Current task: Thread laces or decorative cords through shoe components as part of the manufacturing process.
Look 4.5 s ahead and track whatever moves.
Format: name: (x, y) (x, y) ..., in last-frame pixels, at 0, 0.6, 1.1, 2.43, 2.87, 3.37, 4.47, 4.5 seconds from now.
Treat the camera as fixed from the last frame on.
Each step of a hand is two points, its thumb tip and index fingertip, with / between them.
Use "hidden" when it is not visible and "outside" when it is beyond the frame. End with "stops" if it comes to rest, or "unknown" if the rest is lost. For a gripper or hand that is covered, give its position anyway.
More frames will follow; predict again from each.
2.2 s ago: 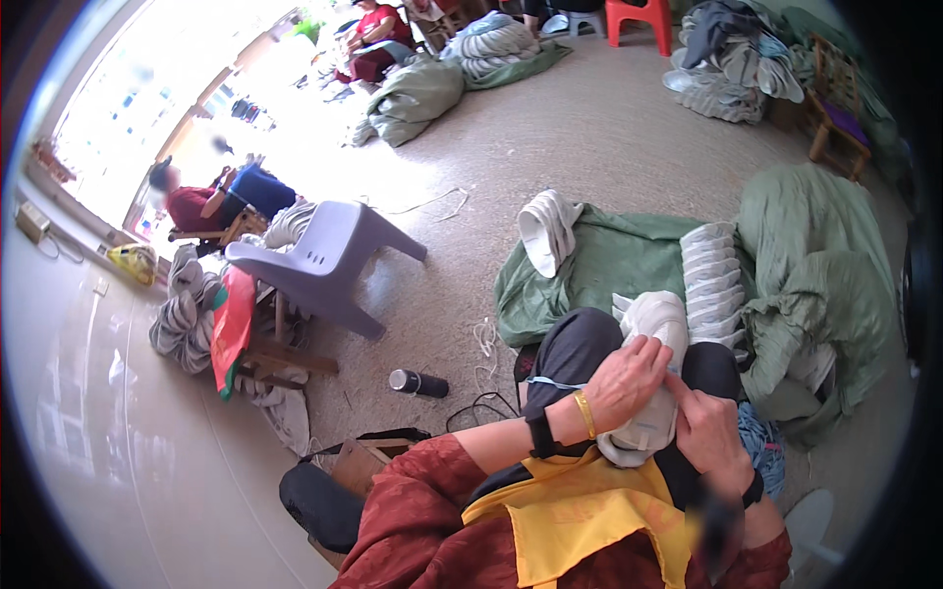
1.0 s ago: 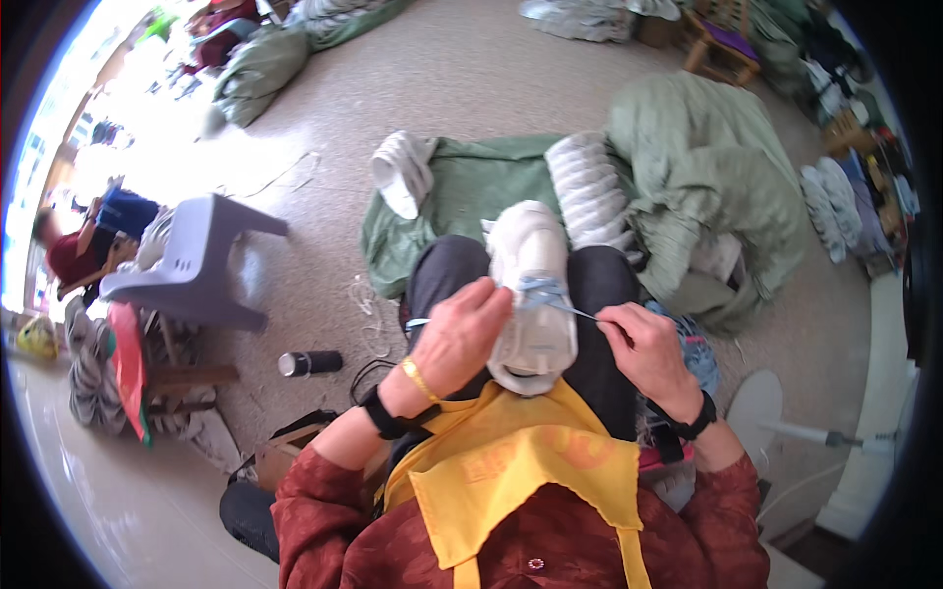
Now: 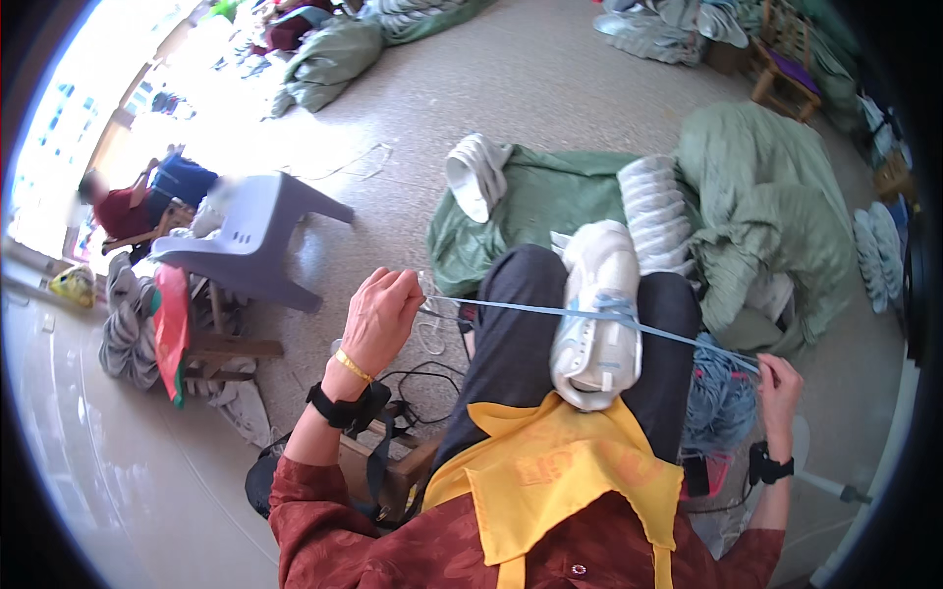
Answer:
left hand: (418, 297)/(410, 297) (309, 279)/(302, 280) (277, 289)/(271, 288) (243, 308)/(239, 306) (242, 312)/(237, 309) (263, 301)/(259, 301) (554, 357)/(542, 352) (555, 350)/(544, 346)
right hand: (764, 366)/(762, 359) (781, 364)/(778, 358) (785, 364)/(784, 358) unknown

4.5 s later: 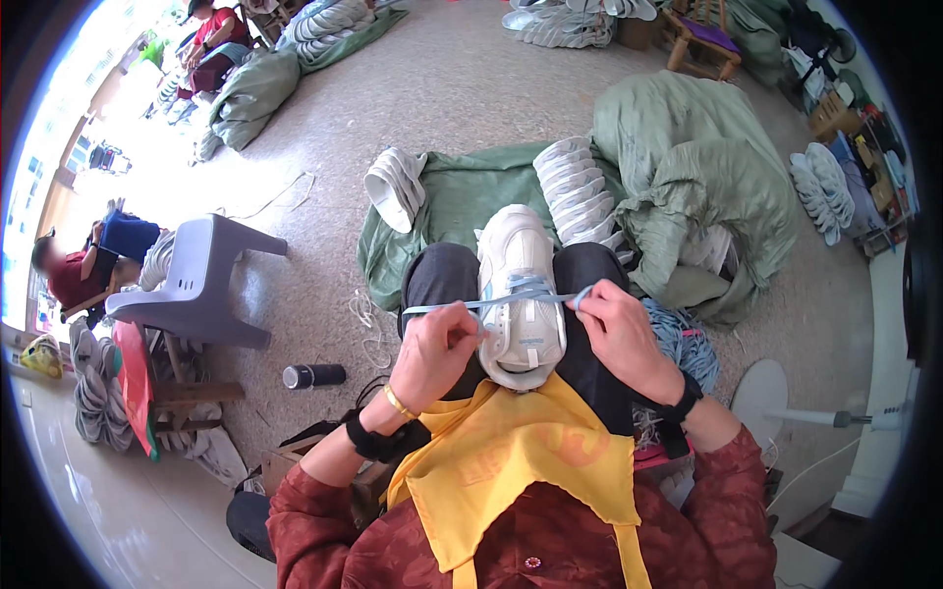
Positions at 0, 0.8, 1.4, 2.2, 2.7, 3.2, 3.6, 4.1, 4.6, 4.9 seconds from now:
left hand: (480, 338)/(468, 335) (495, 286)/(488, 289) (489, 294)/(486, 292) (491, 296)/(474, 297) (489, 294)/(469, 298) (487, 295)/(472, 301) (487, 293)/(466, 298) (491, 296)/(480, 297) (492, 297)/(485, 299) (507, 317)/(490, 302)
right hand: (581, 312)/(574, 304) (575, 289)/(568, 262) (572, 292)/(567, 277) (564, 294)/(561, 285) (560, 287)/(556, 281) (556, 292)/(553, 286) (554, 290)/(563, 285) (558, 303)/(560, 293) (561, 310)/(559, 298) (559, 313)/(556, 300)

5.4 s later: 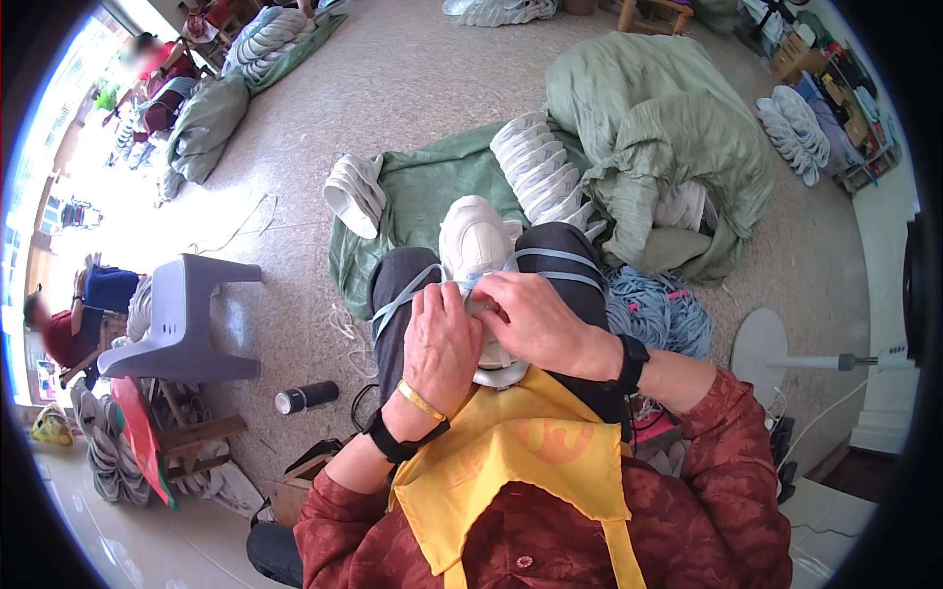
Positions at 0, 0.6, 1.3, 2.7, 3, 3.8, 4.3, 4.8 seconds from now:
light blue shoelace: (474, 283) (478, 280) (503, 269) (489, 287) stops
left hand: (466, 320)/(457, 300) (459, 315)/(456, 297) (486, 301)/(485, 303) (448, 287)/(439, 293) (472, 311)/(456, 305) (471, 319)/(454, 313) (464, 317)/(453, 316) (458, 321)/(449, 320)
right hand: (480, 309)/(483, 295) (498, 291)/(507, 288) (547, 242)/(548, 259) (539, 303)/(544, 305) (560, 317)/(568, 323) (526, 290)/(519, 272) (524, 286)/(524, 276) (527, 292)/(536, 291)

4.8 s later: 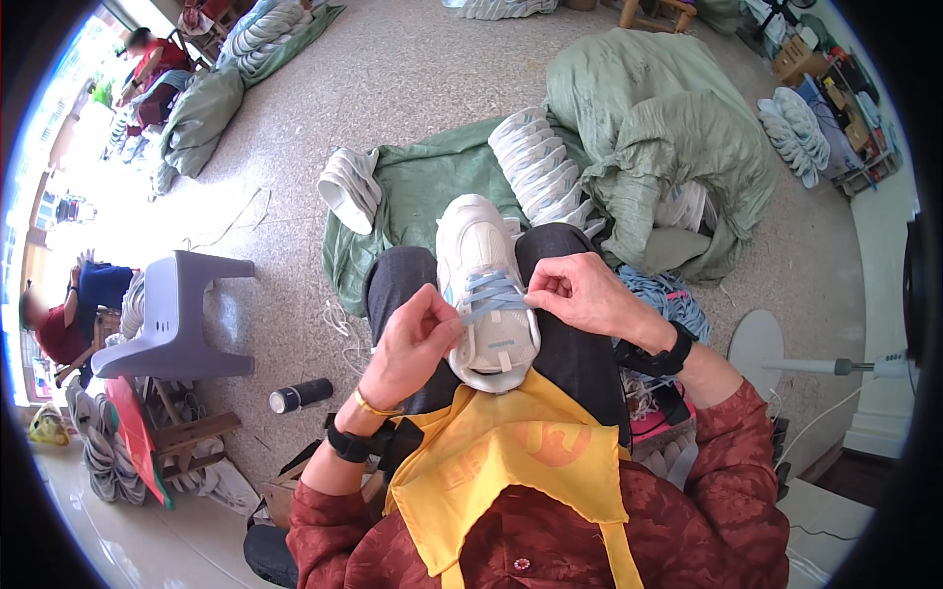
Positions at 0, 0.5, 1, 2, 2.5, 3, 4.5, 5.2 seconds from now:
left hand: (456, 324)/(448, 323) (399, 364)/(389, 362) (375, 383)/(365, 382) (419, 392)/(396, 388) (381, 344)/(370, 344) (332, 351)/(328, 346) (193, 349)/(190, 347) (390, 386)/(385, 383)
right hand: (528, 294)/(536, 293) (515, 293)/(517, 290) (538, 298)/(537, 288) (530, 304)/(527, 289) (556, 303)/(552, 290) (632, 289)/(627, 281) (712, 292)/(709, 302) (567, 322)/(554, 326)

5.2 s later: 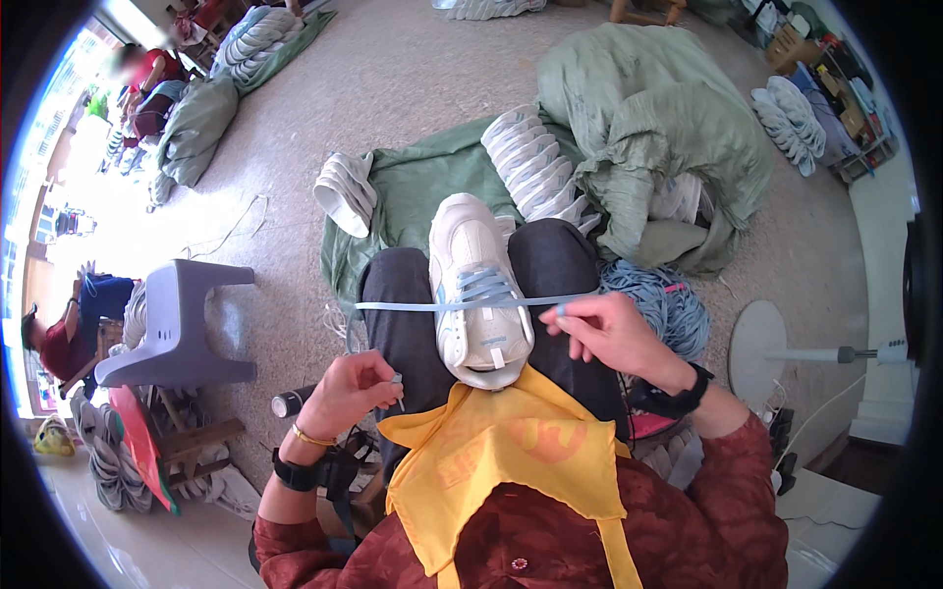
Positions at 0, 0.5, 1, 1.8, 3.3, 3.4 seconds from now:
left hand: (387, 386)/(382, 384) (373, 392)/(373, 393) (421, 345)/(418, 340) (438, 307)/(423, 312) (451, 316)/(442, 310) (453, 318)/(444, 311)
right hand: (561, 318)/(548, 322) (528, 280)/(518, 276) (524, 284)/(518, 281) (522, 288)/(538, 282) (527, 312)/(523, 299) (527, 309)/(523, 298)

